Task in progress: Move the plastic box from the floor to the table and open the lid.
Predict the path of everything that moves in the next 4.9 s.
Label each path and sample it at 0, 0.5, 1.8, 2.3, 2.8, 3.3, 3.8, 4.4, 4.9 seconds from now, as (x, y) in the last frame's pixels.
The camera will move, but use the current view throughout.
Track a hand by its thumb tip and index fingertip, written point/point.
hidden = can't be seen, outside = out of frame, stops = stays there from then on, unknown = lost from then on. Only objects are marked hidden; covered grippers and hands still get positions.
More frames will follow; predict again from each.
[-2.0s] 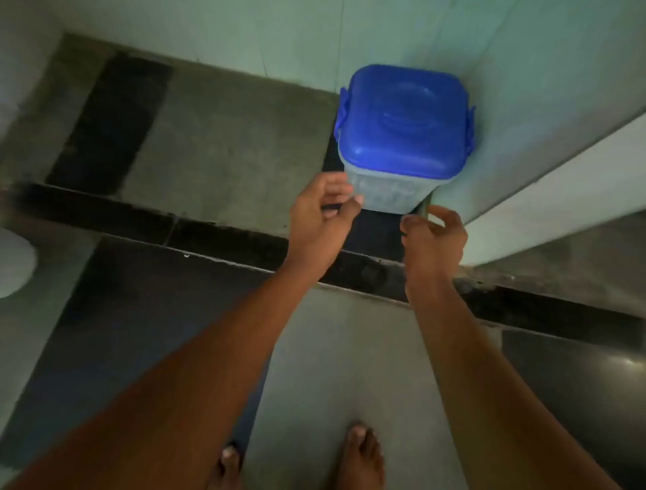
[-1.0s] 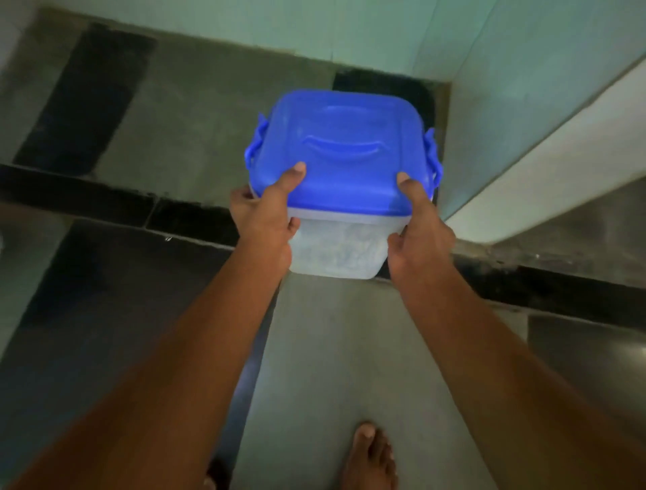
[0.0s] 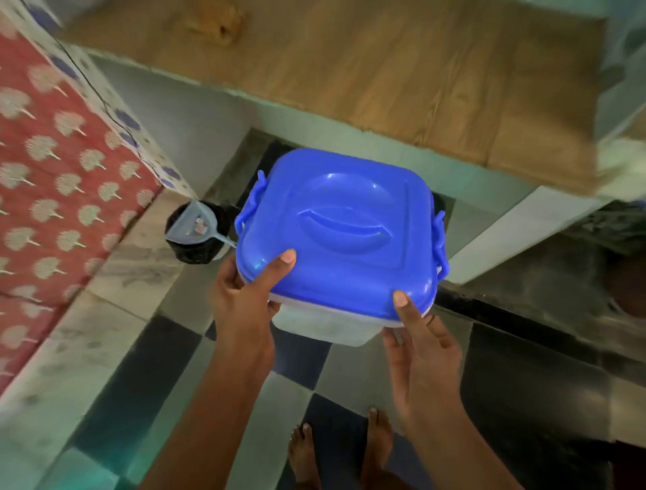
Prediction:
translucent plastic box: (335, 283) (352, 131) outside outside outside outside outside outside outside
blue plastic lid: (341, 227) (377, 25) outside outside outside outside outside outside outside
left hand: (297, 257)/(269, 238) (284, 92)/(243, 84) outside outside outside outside outside outside outside
right hand: (395, 299)/(401, 301) (471, 172)/(465, 205) outside outside outside outside outside outside outside

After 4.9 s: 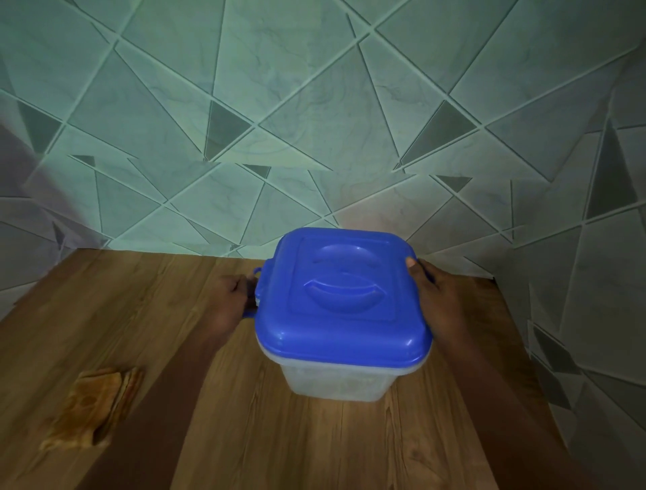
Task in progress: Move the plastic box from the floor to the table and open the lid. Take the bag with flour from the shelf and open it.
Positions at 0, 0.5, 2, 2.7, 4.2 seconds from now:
translucent plastic box: (340, 346) (325, 328) stops
blue plastic lid: (343, 293) (320, 293) (498, 270) (502, 319) (492, 356)
left hand: (247, 277)/(262, 294) (251, 270)/(274, 276) (439, 265)/(411, 242) (474, 326)/(436, 306) (445, 406)/(436, 387)
right hand: (410, 259)/(398, 263) (389, 257)/(385, 284) (584, 296)/(559, 281) (534, 347)/(531, 334) (482, 400)/(482, 398)

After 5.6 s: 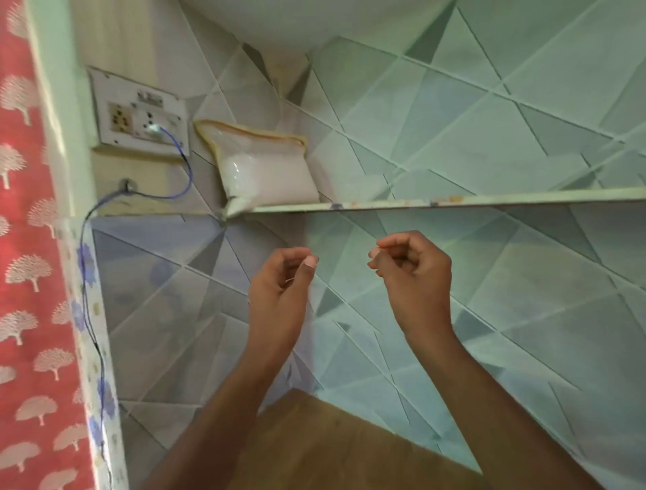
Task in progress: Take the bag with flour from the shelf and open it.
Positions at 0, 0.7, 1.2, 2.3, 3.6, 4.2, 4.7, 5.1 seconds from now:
clear zippered bag of flour: (262, 170) (262, 170) (256, 173) (265, 171) (214, 170) (152, 195) (209, 379) (318, 471)
left hand: (310, 259)/(312, 253) (250, 191)/(234, 182) (255, 170)/(235, 167) (229, 140)/(239, 168) (135, 125)/(144, 164) (9, 133)/(23, 184) (90, 329)/(83, 391) (248, 429)/(246, 484)
right hand: (377, 252)/(379, 246) (266, 181)/(272, 175) (261, 151)/(285, 153) (278, 133)/(293, 153) (276, 125)/(280, 135) (249, 130)/(256, 139) (322, 283)/(316, 304) (401, 382)/(393, 397)

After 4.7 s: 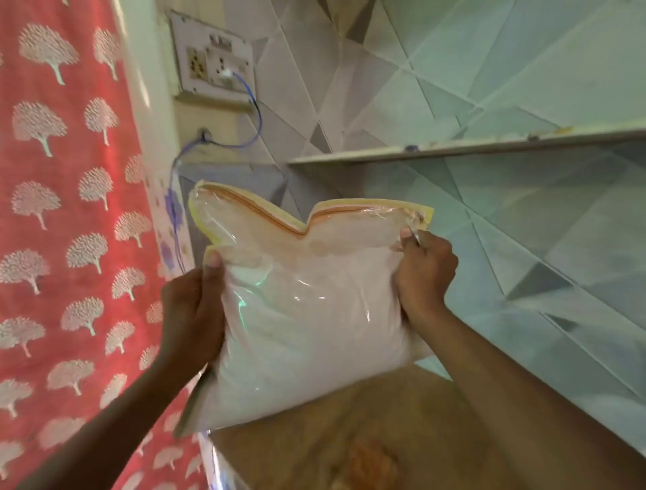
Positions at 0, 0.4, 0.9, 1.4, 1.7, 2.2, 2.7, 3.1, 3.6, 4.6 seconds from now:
clear zippered bag of flour: (308, 308) (403, 400) (445, 420) (462, 430) (463, 445) (470, 436) (472, 435) (481, 429) (479, 424) (472, 427)
left hand: (213, 255)/(212, 306) (338, 357)/(337, 402) (416, 408)/(414, 428) (432, 465)/(434, 456) (411, 416)/(412, 416) (485, 356)/(478, 364) (498, 359)/(495, 359) (510, 350)/(507, 352) (512, 352)/(508, 355) (497, 380)/(484, 374)
right hand: (409, 227)/(401, 249) (481, 332)/(473, 345) (503, 372)/(500, 380) (511, 385)/(506, 393) (515, 384)/(513, 396) (514, 370)/(510, 371) (500, 374)/(503, 371) (515, 365)/(518, 366) (523, 364)/(523, 358) (497, 394)/(511, 386)

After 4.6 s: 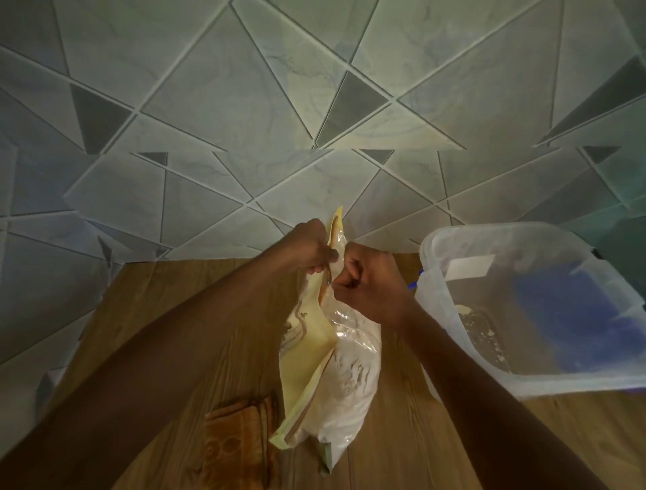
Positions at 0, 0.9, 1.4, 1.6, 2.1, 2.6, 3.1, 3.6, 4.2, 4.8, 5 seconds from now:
clear zippered bag of flour: (331, 354) (325, 353) (329, 362) (327, 360) (328, 355) (326, 355) (329, 350) (305, 333) (304, 332) (301, 330) (299, 331)
left hand: (331, 257)/(319, 261) (324, 295)/(310, 286) (333, 282)/(313, 287) (317, 277)/(304, 302) (279, 273)/(268, 279) (271, 327)/(268, 290) (259, 314)/(265, 281) (255, 266)/(250, 252) (227, 322)/(237, 303) (242, 344)/(237, 326) (232, 320)/(239, 319)
right hand: (342, 287)/(359, 277) (316, 357)/(347, 339) (302, 394)/(328, 375) (320, 319)/(334, 304) (328, 310)/(292, 292) (337, 292)/(323, 294) (376, 283)/(374, 275) (361, 315)/(353, 300) (311, 290)/(305, 285) (302, 275)/(302, 280) (301, 279)/(286, 267)

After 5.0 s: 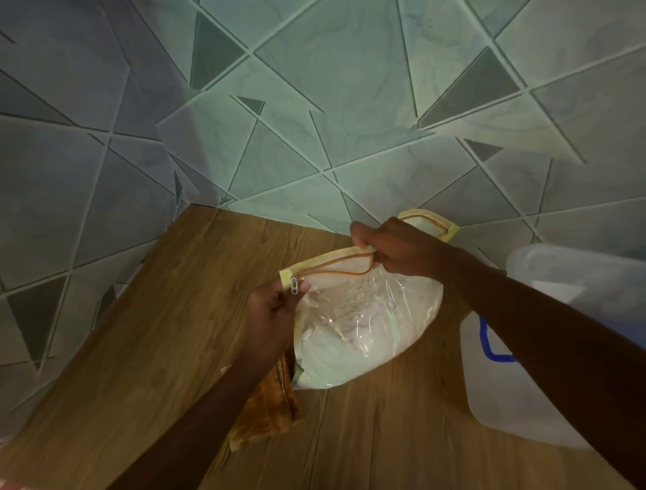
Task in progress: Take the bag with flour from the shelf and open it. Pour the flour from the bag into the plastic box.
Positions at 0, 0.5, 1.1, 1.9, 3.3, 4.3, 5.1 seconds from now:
clear zippered bag of flour: (363, 311) (367, 307) (364, 291) (352, 226) (419, 257) (408, 209) (545, 228)
left hand: (303, 282)/(310, 282) (301, 272)/(311, 272) (302, 242)/(310, 254) (267, 110)/(278, 110) (253, 244)/(282, 233) (163, 131)/(228, 146) (343, 72)/(378, 65)
right hand: (372, 260)/(361, 244) (378, 276)/(364, 245) (380, 239)/(377, 243) (400, 161)/(386, 167) (549, 102)/(509, 93) (601, 103)/(580, 91) outside

